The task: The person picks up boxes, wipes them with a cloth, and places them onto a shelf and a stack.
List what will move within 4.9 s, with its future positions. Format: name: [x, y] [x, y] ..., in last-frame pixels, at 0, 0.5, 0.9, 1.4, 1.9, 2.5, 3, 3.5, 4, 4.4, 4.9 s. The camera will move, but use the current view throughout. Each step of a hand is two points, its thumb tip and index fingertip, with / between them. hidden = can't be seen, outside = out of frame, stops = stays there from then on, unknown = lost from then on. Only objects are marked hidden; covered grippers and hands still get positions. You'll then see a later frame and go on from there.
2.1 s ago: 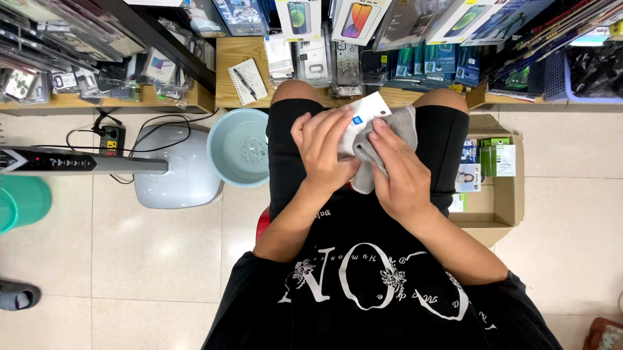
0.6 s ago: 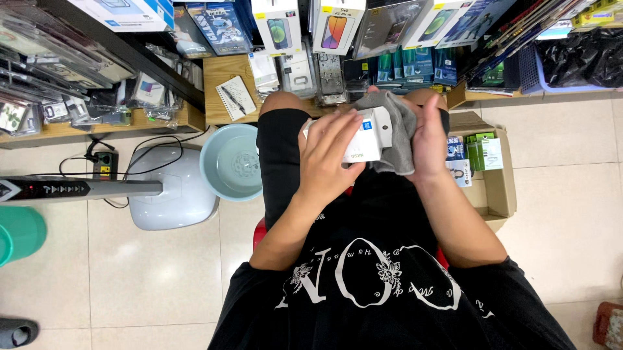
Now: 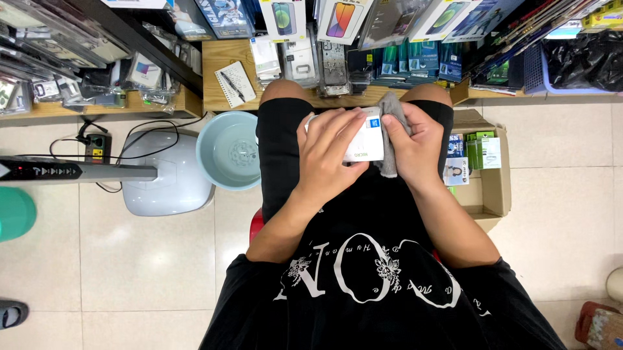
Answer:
white charger box with blue logo: [358, 137] [354, 124] [350, 119] [332, 118] [360, 128] [340, 130] [342, 123] [347, 135] [332, 125] [332, 127] [340, 152]
gray cloth: [391, 133] [391, 143] [416, 130] [365, 136] [381, 155] [359, 125] [360, 160] [371, 135] [361, 127] [370, 157] [343, 143]
left hand: [364, 148]/[366, 117] [355, 139]/[342, 105] [354, 134]/[333, 99] [331, 130]/[319, 104] [353, 134]/[337, 106] [343, 128]/[327, 100] [343, 122]/[313, 96] [319, 123]/[336, 103] [301, 111]/[339, 97] [299, 114]/[332, 100] [322, 133]/[353, 122]
right hand: [384, 114]/[383, 109] [381, 133]/[390, 113] [442, 126]/[433, 112] [355, 149]/[349, 132] [392, 144]/[390, 127] [359, 150]/[359, 128] [367, 158]/[365, 138] [376, 138]/[382, 113] [356, 154]/[356, 136] [379, 155]/[378, 138] [344, 151]/[339, 117]

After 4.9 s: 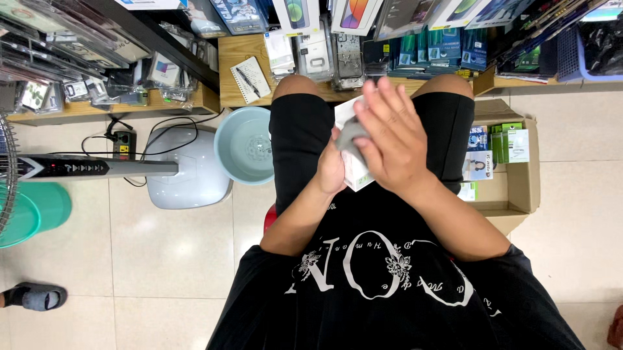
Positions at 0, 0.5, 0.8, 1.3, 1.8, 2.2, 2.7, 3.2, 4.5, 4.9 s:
white charger box with blue logo: [352, 146] [347, 125] [341, 119] [351, 128] [348, 117] [340, 126] [348, 137] [336, 122] [329, 120] [346, 136]
gray cloth: [352, 137] [357, 134] [372, 149] [388, 132] [359, 153] [368, 176] [352, 127] [350, 173] [372, 144] [440, 131]
left hand: [334, 126]/[366, 115] [314, 105]/[354, 101] [303, 98]/[344, 93] [319, 108]/[356, 96] [320, 108]/[353, 96] [323, 112]/[323, 75] [335, 122]/[327, 78] [330, 113]/[311, 73] [295, 119]/[325, 82] [315, 142]/[347, 97]
right hand: [354, 145]/[348, 111] [355, 148]/[353, 125] [344, 175]/[336, 160] [400, 131]/[400, 117] [345, 172]/[332, 166] [380, 171]/[377, 158] [360, 130]/[353, 114] [356, 165]/[344, 155] [375, 152]/[368, 151] [477, 98]/[457, 93]

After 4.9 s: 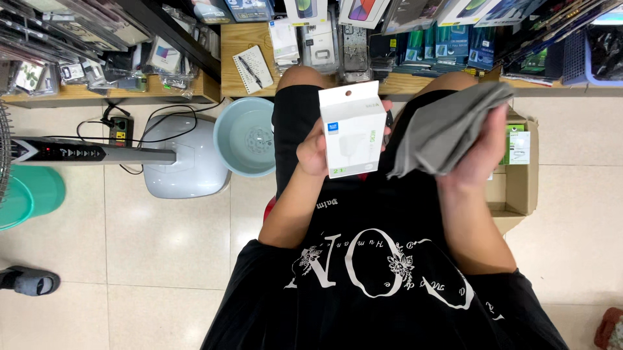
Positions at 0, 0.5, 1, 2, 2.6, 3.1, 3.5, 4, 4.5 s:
white charger box with blue logo: [352, 131] [383, 149] [364, 157] [381, 145] [367, 123] [356, 113] [351, 111] [361, 124] [346, 112]
gray cloth: [448, 129] [464, 144] [417, 138] [457, 146] [391, 128] [369, 149] [402, 158] [395, 117] [379, 152]
left hand: [321, 136]/[355, 91] [356, 158]/[390, 119] [365, 176]/[393, 141] [359, 155]/[381, 112] [349, 124]/[372, 99] [322, 103]/[351, 96] [320, 87]/[362, 80] [334, 105]/[359, 101] [313, 97]/[339, 94]
right hand: [488, 98]/[467, 91] [488, 150]/[484, 125] [396, 179]/[382, 159] [477, 146]/[468, 137] [367, 180]/[365, 137] [363, 178]/[349, 161] [416, 162]/[411, 149] [394, 135]/[398, 104] [377, 170]/[375, 146]

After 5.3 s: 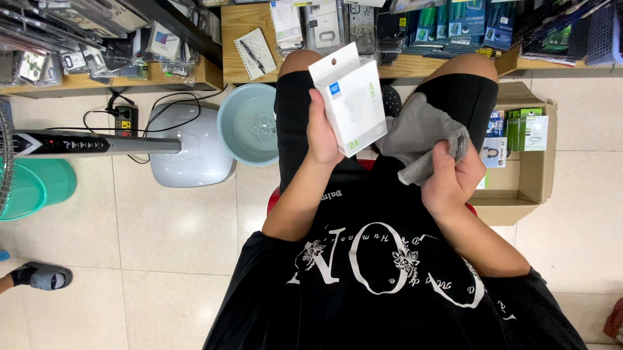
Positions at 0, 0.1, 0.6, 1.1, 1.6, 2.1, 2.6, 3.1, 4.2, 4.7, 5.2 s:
white charger box with blue logo: [350, 102] [359, 106] [351, 98] [339, 106] [340, 98] [313, 97] [334, 100] [323, 94] [351, 48] [359, 22] [357, 23]
gray cloth: [421, 136] [424, 125] [367, 117] [394, 150] [353, 121] [345, 149] [360, 130] [393, 132] outside outside [392, 4]
left hand: [310, 87]/[350, 66] [326, 92]/[351, 62] [330, 91]/[332, 53] [315, 94]/[304, 51] [325, 99]/[317, 61] [292, 80]/[305, 61] [317, 92]/[350, 77] [297, 81]/[320, 53] [353, 31]/[345, 42] [373, 12]/[361, 16] outside
right hand: [442, 140]/[435, 143] [441, 132]/[429, 130] [349, 155]/[349, 127] [411, 151]/[404, 142] [347, 152]/[340, 131] [349, 176]/[338, 156] [346, 174]/[337, 151] [402, 129]/[393, 112] outside outside [414, 5]/outside

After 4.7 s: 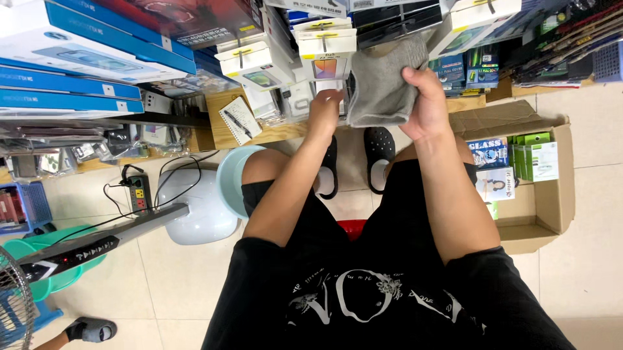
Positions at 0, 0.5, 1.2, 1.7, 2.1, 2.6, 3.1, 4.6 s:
gray cloth: [386, 83] [337, 125] [357, 97] [344, 92] [335, 114] [340, 135] [247, 299] outside
white charger box with blue logo: [261, 99] [261, 99] [261, 99] [249, 100] [222, 131] [255, 176] [265, 260] outside
left hand: [337, 96]/[328, 94] [325, 102]/[316, 102] [262, 100]/[238, 95] [267, 112]/[241, 101] [248, 147]/[216, 124] [293, 192]/[234, 160] [310, 258]/[236, 228] outside/[327, 280]
right hand: [406, 72]/[391, 58] [366, 111]/[361, 96] [379, 83]/[386, 70] [367, 75]/[376, 68] [349, 94]/[356, 85] [348, 108]/[351, 100] [296, 210]/[293, 198] [321, 347]/[330, 312]

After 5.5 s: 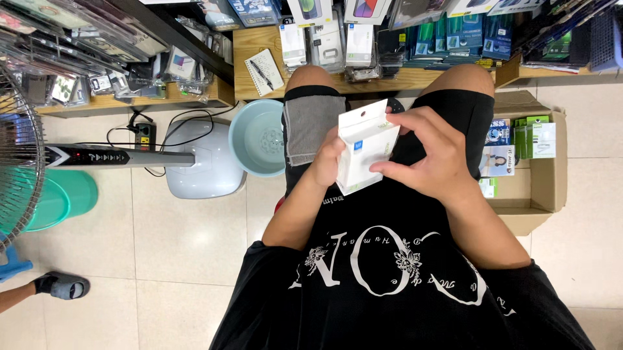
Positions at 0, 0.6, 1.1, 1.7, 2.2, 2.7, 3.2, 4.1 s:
white charger box with blue logo: [366, 146] [349, 120] [355, 125] [371, 142] [367, 145] [367, 141] [346, 122] [349, 117]
left hand: [351, 148]/[379, 122] [321, 99]/[322, 84] [320, 106]/[322, 108] [367, 143]/[357, 139] [370, 158]/[352, 161] [367, 176]/[349, 97] [318, 119]/[309, 82] [337, 124]/[331, 91]
right hand: [371, 162]/[390, 115] [361, 151]/[368, 119] [388, 143]/[385, 122] [367, 167]/[378, 114] [371, 175]/[384, 119] [360, 171]/[387, 120] [354, 159]/[374, 121] [354, 163]/[370, 114]

